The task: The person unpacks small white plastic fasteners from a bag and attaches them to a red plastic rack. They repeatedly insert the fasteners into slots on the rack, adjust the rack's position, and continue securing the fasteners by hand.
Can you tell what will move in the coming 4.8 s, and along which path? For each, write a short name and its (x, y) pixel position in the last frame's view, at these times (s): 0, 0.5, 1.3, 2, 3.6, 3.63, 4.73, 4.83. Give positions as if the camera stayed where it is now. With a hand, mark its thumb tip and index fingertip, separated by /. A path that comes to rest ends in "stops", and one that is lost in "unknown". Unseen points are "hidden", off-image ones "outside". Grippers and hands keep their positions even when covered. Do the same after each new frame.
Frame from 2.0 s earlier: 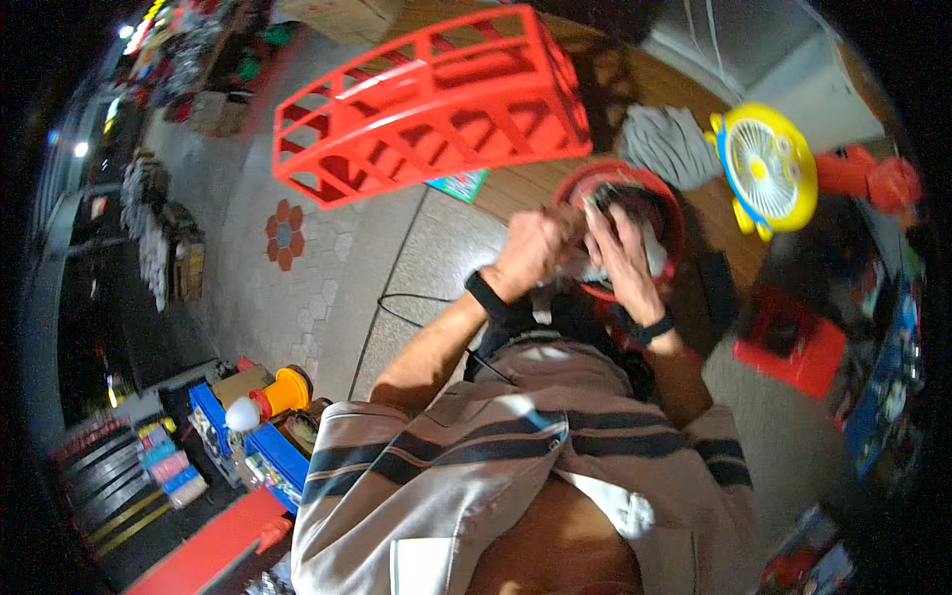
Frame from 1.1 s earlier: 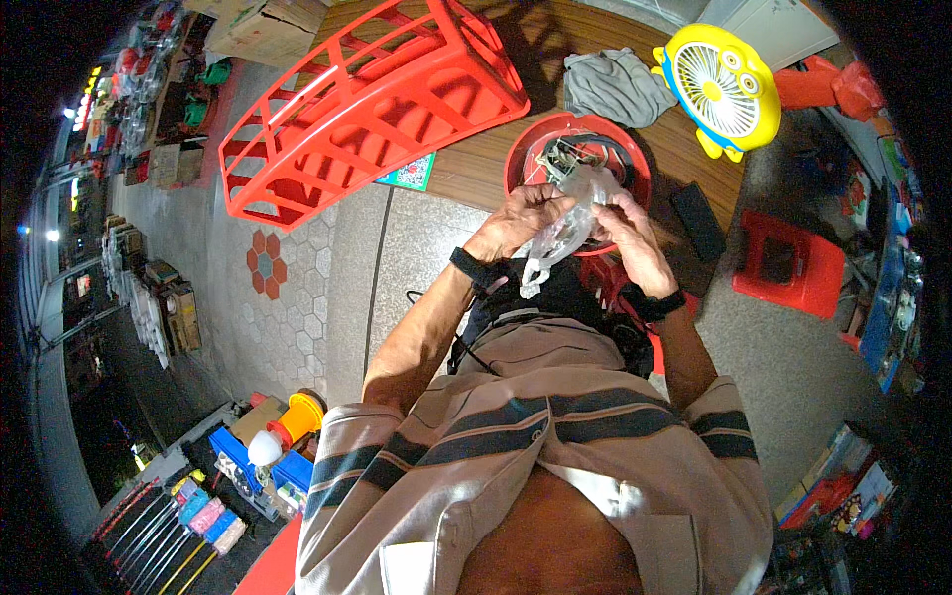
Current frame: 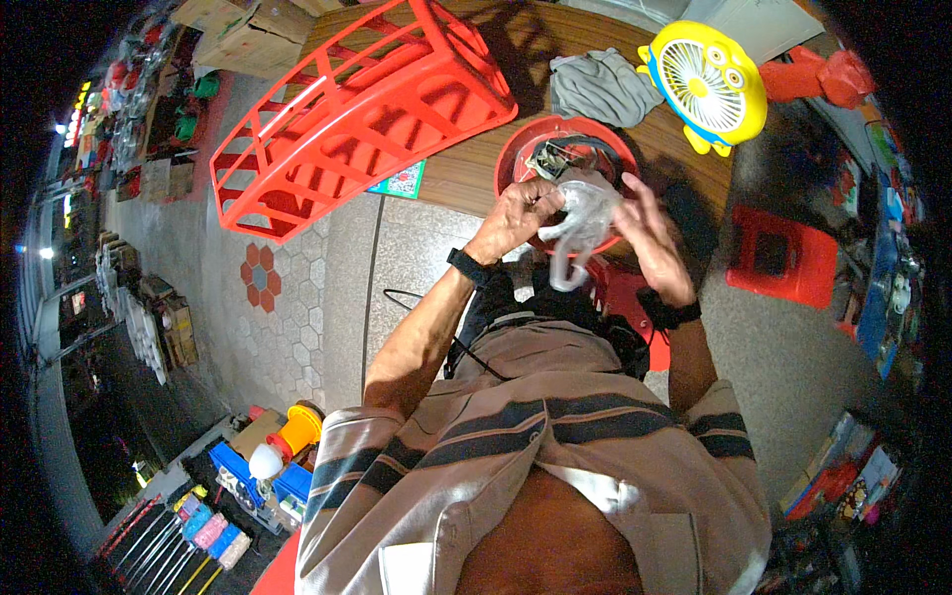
clear plastic bag: (583, 220) (596, 209) (582, 205) (592, 220) (576, 197) stops
left hand: (561, 201)/(558, 209) (540, 184)/(540, 195) (603, 241)/(614, 216) (572, 215)/(590, 206) (548, 204)/(557, 187) (549, 206)/(561, 186) (557, 202)/(570, 195) (553, 202)/(563, 196)
right hand: (619, 209)/(622, 182) (656, 216)/(647, 196) (634, 203)/(631, 198) (645, 191)/(638, 189) (607, 218)/(609, 186) (608, 217)/(610, 184) (601, 201)/(594, 184) (602, 210)/(590, 193)

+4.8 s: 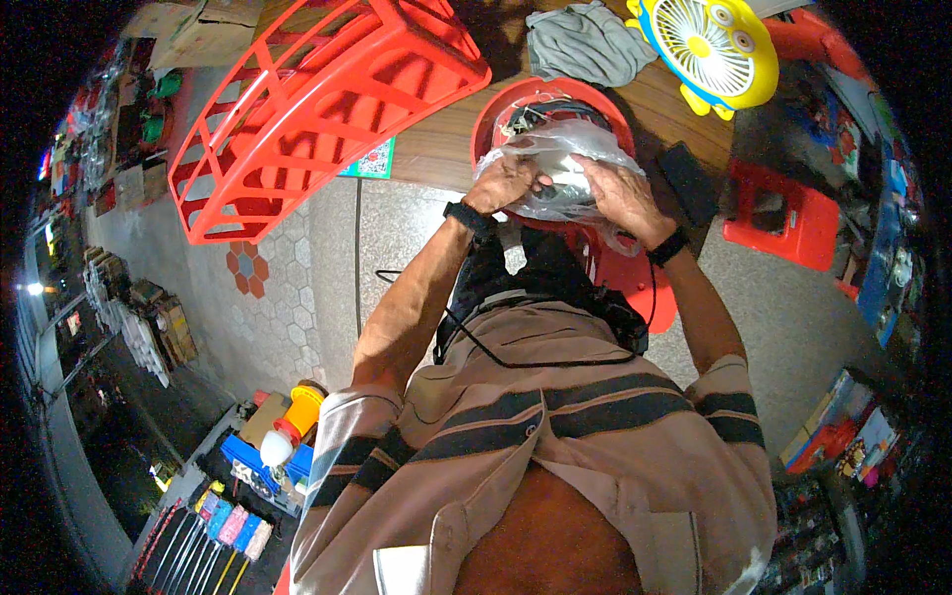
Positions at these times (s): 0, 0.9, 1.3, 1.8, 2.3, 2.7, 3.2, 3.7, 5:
bundle of white zip ties: hidden hidden hidden (566, 166) (578, 153) (593, 153) (590, 150) (578, 169) (451, 204)
left hand: (538, 171)/(549, 162) (546, 176)/(548, 169) (537, 176)/(542, 163) (547, 153)/(549, 156) (546, 150)/(551, 144) (553, 177)/(552, 147) (553, 165)/(553, 142) (545, 189)/(557, 165) (407, 202)/(422, 197)
right hand: (593, 178)/(579, 159) (606, 187)/(604, 173) (600, 180)/(603, 165) (575, 183)/(584, 161) (579, 174)/(585, 164) (589, 175)/(579, 161) (582, 170)/(582, 161) (579, 189)/(589, 173) (463, 222)/(446, 209)

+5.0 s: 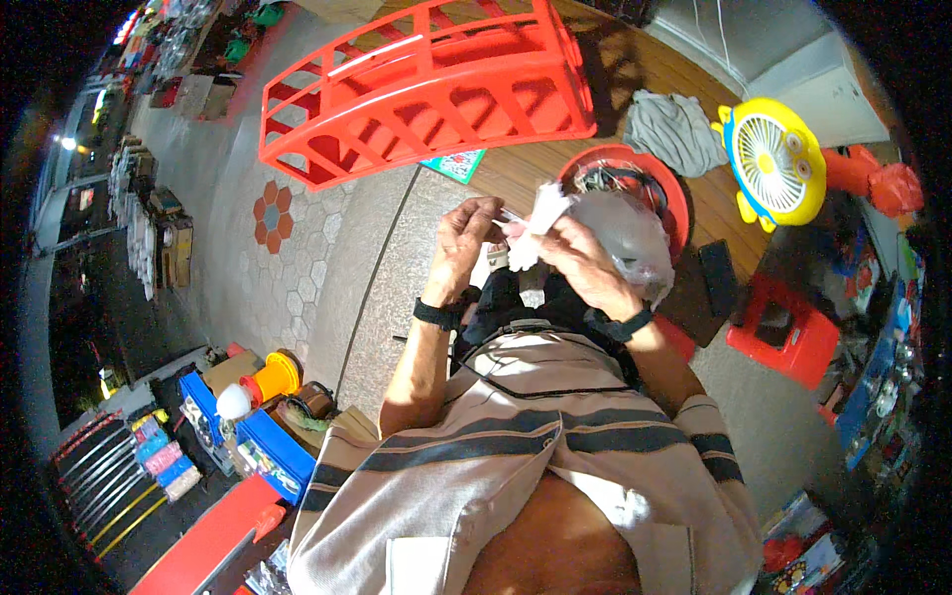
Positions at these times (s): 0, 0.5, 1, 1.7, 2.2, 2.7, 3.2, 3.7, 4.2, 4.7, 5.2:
bundle of white zip ties: (537, 223) (529, 194) (516, 194) (525, 187) (536, 185) (545, 180) (551, 164) (551, 164) (551, 164) (551, 164) hidden
single white zip tie: hidden hidden hidden (500, 199) (506, 198) (470, 195) (473, 202) (474, 194) (490, 175) (485, 168) (486, 164)
left hand: (492, 208)/(503, 210) (443, 222)/(452, 224) (484, 216)/(490, 218) (502, 195)/(509, 202) (488, 204)/(492, 211) (450, 213)/(454, 219) (458, 222)/(459, 227) (471, 198)/(476, 205) (483, 184)/(491, 181) (483, 177)/(489, 174) (482, 168)/(487, 166)
right hand: (536, 243)/(522, 228) (527, 195)/(525, 196) (520, 192)/(518, 197) (520, 190)/(515, 191) (532, 183)/(530, 187) (537, 187)/(549, 180) (478, 183)/(483, 186) (476, 183)/(479, 189) (501, 154)/(501, 158) stops

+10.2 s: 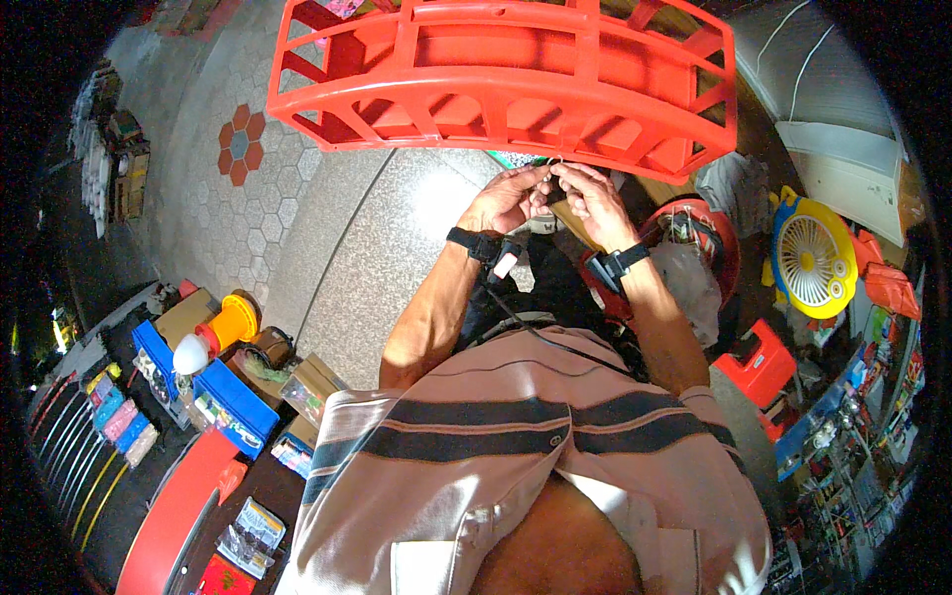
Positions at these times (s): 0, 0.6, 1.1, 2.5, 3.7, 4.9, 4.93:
left hand: (542, 170)/(554, 172) (543, 175)/(550, 176) (547, 173)/(554, 176) (540, 172)/(551, 173) (542, 172)/(554, 175) (552, 186)/(559, 189) (552, 186)/(559, 188)

